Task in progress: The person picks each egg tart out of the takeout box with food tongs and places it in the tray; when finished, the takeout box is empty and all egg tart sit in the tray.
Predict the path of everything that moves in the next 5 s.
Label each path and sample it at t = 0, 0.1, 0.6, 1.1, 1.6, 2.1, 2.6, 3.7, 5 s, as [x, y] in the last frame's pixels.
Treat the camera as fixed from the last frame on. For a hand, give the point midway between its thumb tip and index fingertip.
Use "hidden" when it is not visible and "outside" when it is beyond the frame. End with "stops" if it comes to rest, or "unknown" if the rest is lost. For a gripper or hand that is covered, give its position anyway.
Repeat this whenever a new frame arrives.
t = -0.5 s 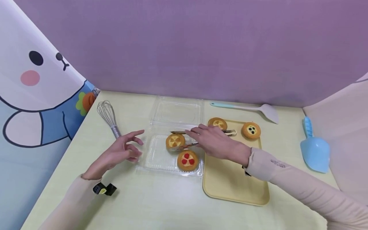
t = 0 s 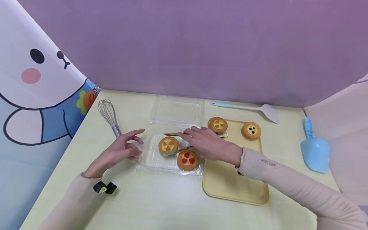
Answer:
metal food tongs: [194, 140] [195, 140] [190, 141] [189, 143] [191, 143] [203, 138] [237, 133] [248, 155] [248, 156]
egg tart with yellow fruit pieces: [168, 146] [168, 146] [167, 147] [166, 149] [167, 148] [177, 140] [206, 129] [217, 149] [216, 152]
right hand: [183, 141] [184, 140] [180, 142] [181, 144] [183, 143] [194, 138] [223, 132] [234, 152] [234, 153]

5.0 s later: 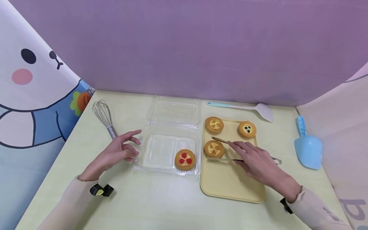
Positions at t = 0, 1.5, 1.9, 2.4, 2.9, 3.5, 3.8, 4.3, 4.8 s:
metal food tongs: [245, 155] [210, 145] [206, 138] [205, 138] [206, 139] [205, 140] [202, 140] stops
egg tart with red fruit pieces: [185, 160] [185, 160] [181, 153] [180, 151] [179, 151] [180, 151] [178, 148] stops
right hand: [231, 152] [202, 147] [198, 142] [196, 140] [196, 143] [193, 142] stops

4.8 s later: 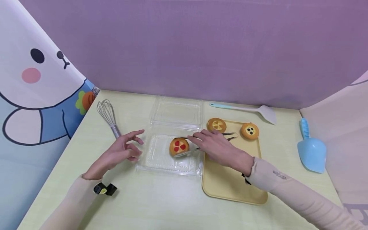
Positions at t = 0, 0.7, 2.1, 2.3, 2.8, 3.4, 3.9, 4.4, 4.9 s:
metal food tongs: [204, 141] [219, 140] [283, 170] [281, 172] [281, 172] [281, 172] [283, 173] [292, 170] [294, 169]
egg tart with red fruit pieces: [179, 148] [188, 138] [252, 152] [251, 155] stops
right hand: [195, 141] [206, 140] [269, 162] [268, 164] [268, 165] [268, 165] [271, 167] [283, 161] [290, 160]

